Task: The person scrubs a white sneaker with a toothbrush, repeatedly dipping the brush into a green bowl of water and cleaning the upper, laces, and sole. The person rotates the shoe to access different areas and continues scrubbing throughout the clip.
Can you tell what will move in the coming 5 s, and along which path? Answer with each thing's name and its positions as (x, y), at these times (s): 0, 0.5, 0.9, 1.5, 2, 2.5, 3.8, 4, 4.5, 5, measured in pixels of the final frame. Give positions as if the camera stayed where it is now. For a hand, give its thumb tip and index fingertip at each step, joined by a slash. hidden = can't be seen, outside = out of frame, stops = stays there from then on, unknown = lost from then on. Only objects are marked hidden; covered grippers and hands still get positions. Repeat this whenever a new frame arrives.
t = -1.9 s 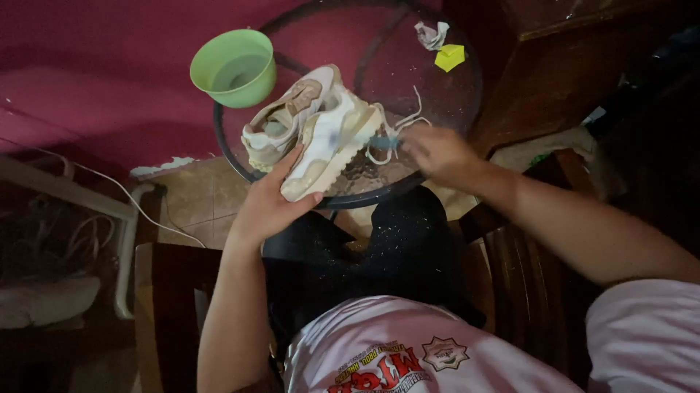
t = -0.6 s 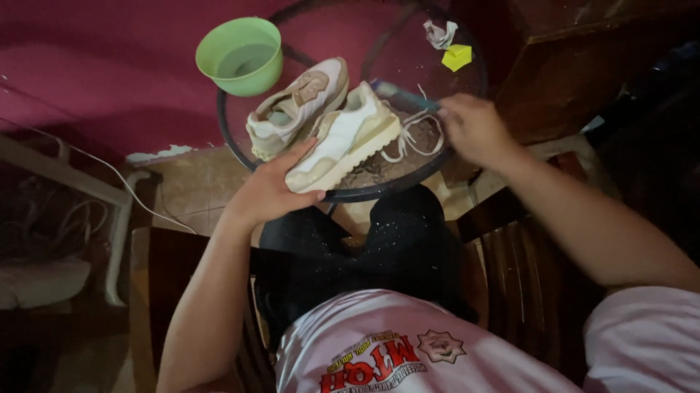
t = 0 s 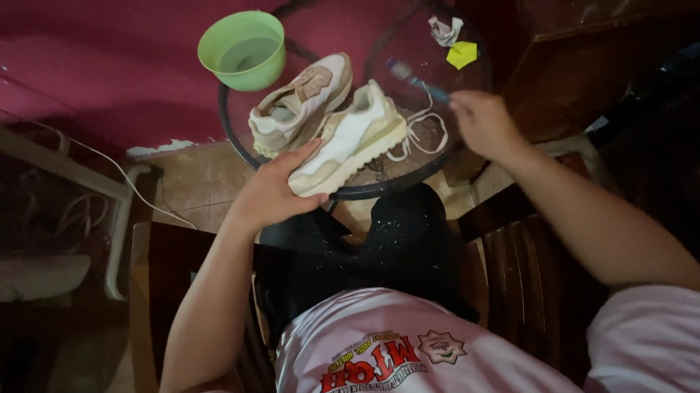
white and beige sneaker: (350, 140) (373, 90) (410, 109) (448, 63) (441, 72) (406, 103) (354, 122) (345, 123) (342, 125) (344, 129)
blue toothbrush: (421, 84) (489, 37) (490, 51) (556, 31) (540, 41) (459, 96) (383, 145) (408, 106) (398, 123) (424, 103)
loose white shoelaces: (420, 133) (420, 133) (420, 133) (389, 130) (409, 128) (424, 116) stops
left hand: (326, 203)/(319, 139) (328, 161)/(320, 91) (359, 168)/(369, 98) (398, 146)/(366, 121) (436, 135)/(418, 108) (442, 174)/(417, 114) (344, 154)/(300, 133) (330, 157)/(292, 140) (334, 141)/(288, 140) (332, 163)/(297, 143)
right hand: (454, 110)/(448, 107) (468, 88)/(464, 63) (465, 131)/(461, 78) (488, 77)/(514, 41) (473, 92)/(503, 51) (418, 141)/(464, 88) (409, 153)/(398, 142) (431, 122)/(425, 121) (432, 136)/(426, 128) (450, 111)/(445, 109)

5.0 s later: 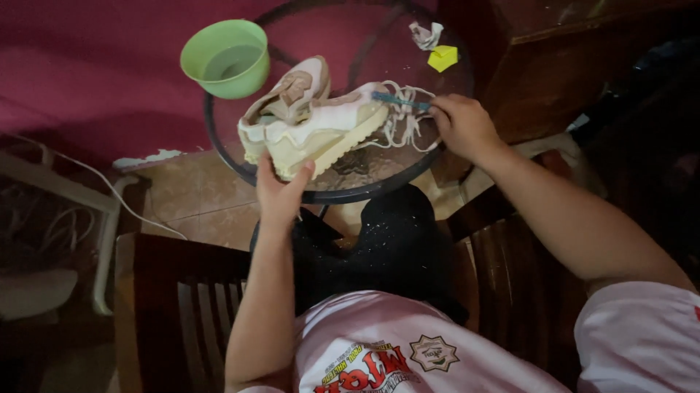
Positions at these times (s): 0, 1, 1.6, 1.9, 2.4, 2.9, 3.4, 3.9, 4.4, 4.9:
white and beige sneaker: (326, 131) (324, 129) (324, 131) (325, 131) (322, 131) (323, 134) (320, 137) (328, 134) (333, 135) (338, 139)
blue toothbrush: (405, 103) (419, 87) (389, 124) (408, 103) (391, 122) (419, 85) (394, 120) (412, 93) (391, 130) (403, 97)
left hand: (315, 164)/(280, 147) (302, 167)/(254, 130) (303, 167)/(252, 132) (303, 167)/(251, 131) (303, 167)/(250, 130) (305, 169)/(250, 131) (307, 173)/(254, 134) (313, 174)/(259, 136) (318, 178)/(263, 137) (324, 186)/(275, 143)
right hand: (430, 110)/(426, 109) (449, 97)/(444, 102) (423, 122)/(420, 131) (433, 115)/(436, 125) (427, 131)/(422, 134) (447, 100)/(445, 103) (425, 127)/(428, 132) (440, 105)/(442, 116) (421, 127)/(427, 135) (431, 117)/(432, 116)

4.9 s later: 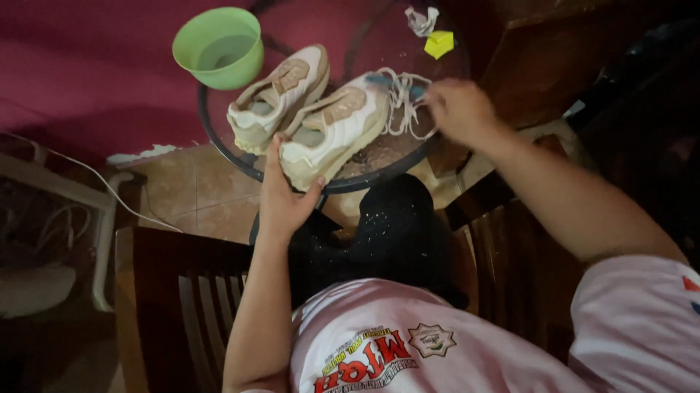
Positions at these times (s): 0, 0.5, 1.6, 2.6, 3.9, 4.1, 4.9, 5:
white and beige sneaker: (335, 130) (338, 131) (355, 112) (358, 100) (363, 114) (364, 120) (361, 120) (358, 119)
blue toothbrush: (399, 87) (366, 130) (417, 77) (425, 59) (391, 132) (410, 121) (367, 149) (382, 134)
left hand: (322, 179)/(272, 136) (324, 180)/(276, 138) (359, 133)/(326, 124) (342, 78)/(354, 62) (404, 77)/(371, 79) (382, 98)/(366, 51) (373, 114)/(379, 78) (374, 110)/(378, 77)
right hand: (428, 107)/(428, 106) (407, 135)/(398, 134) (444, 85)/(445, 94) (451, 77)/(443, 85) (424, 127)/(420, 128) (441, 117)/(449, 126) (413, 152)/(412, 150) (416, 119)/(439, 138)

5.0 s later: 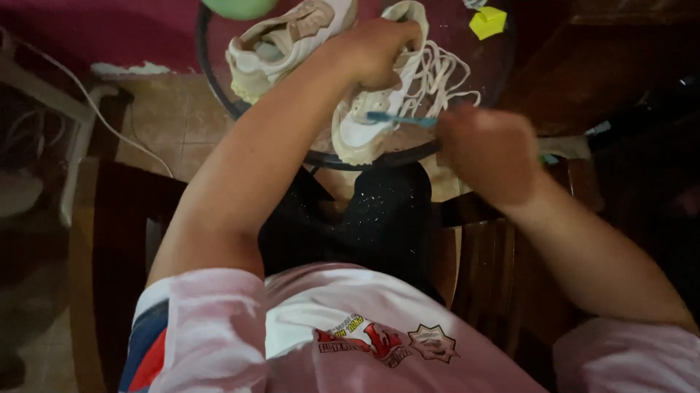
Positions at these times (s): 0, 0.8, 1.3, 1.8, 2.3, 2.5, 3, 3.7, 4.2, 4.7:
white and beige sneaker: (378, 92) (378, 93) (383, 83) (367, 78) (368, 65) (364, 69) (369, 66) (366, 67) (361, 62) (360, 66)
blue toothbrush: (402, 119) (435, 109) (423, 109) (441, 45) (389, 94) (432, 57) (366, 115) (469, 48) (437, 77) (476, 39)
left hand: (398, 86)/(413, 47) (405, 72)/(425, 34) (346, 144)/(320, 91) (329, 124)/(303, 92) (321, 107)/(305, 87) (309, 98)/(299, 90) (313, 99)/(304, 87) (299, 95)/(284, 91) (297, 94)/(280, 86) (297, 102)/(279, 90)
right hand: (445, 111)/(465, 139) (470, 111)/(476, 125) (438, 124)/(434, 116) (462, 76)/(455, 83) (425, 114)/(429, 113) (461, 89)/(455, 91) (412, 127)/(404, 113) (503, 69)/(501, 72) (470, 98)/(465, 95) (505, 68)/(500, 69)

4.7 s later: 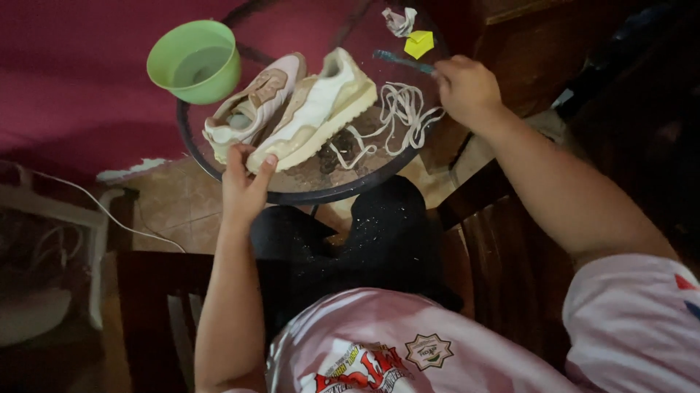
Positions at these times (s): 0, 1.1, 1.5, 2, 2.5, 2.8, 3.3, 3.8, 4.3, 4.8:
blue toothbrush: (407, 62) (380, 87) (375, 103) (357, 102) (359, 107) (372, 84) (381, 86) (371, 92) (361, 98) (348, 132)
left hand: (270, 156)/(253, 151) (277, 160)/(255, 150) (287, 163)/(263, 154) (289, 166)/(263, 153) (288, 167)/(261, 155) (286, 166)/(261, 153) (282, 162)/(259, 153) stops
right hand: (439, 77)/(436, 79) (410, 105)/(413, 106) (395, 112)/(394, 116) (393, 131)/(381, 129) (393, 129)/(388, 125) (397, 105)/(402, 109) (407, 105)/(412, 107) (401, 105)/(406, 104) (388, 115)/(388, 110) (381, 125)/(378, 119)

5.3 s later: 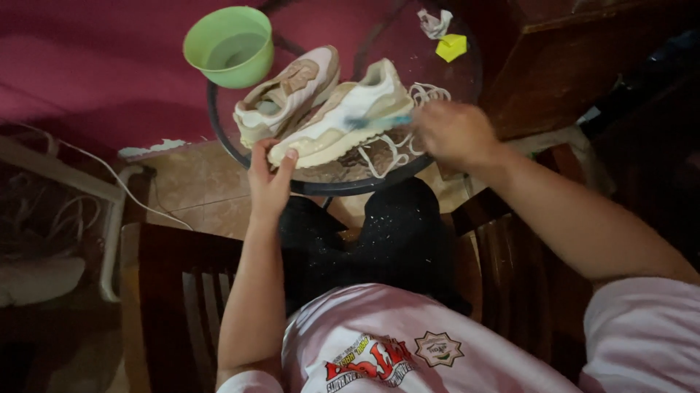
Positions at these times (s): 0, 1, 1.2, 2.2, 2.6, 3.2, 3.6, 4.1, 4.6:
white and beige sneaker: (345, 117) (346, 115) (343, 112) (422, 58) (407, 97) (349, 122) (363, 122) (342, 124) (350, 122)
blue toothbrush: (381, 121) (434, 55) (438, 65) (531, 30) (477, 85) (375, 130) (392, 105) (399, 110) (368, 136)
left hand: (289, 151)/(277, 142) (288, 148)/(279, 140) (283, 149)/(280, 148) (339, 70)/(328, 67) (420, 151)/(398, 103) (379, 166)/(318, 127) (387, 168)/(337, 127) (366, 163)/(307, 128) (369, 164)/(312, 132)
right hand: (414, 131)/(415, 120) (461, 80)/(451, 86) (436, 101)/(439, 80) (462, 76)/(477, 67) (407, 139)/(444, 85) (402, 155)/(393, 128) (438, 121)/(431, 111) (442, 126)/(431, 119) (412, 141)/(395, 130)

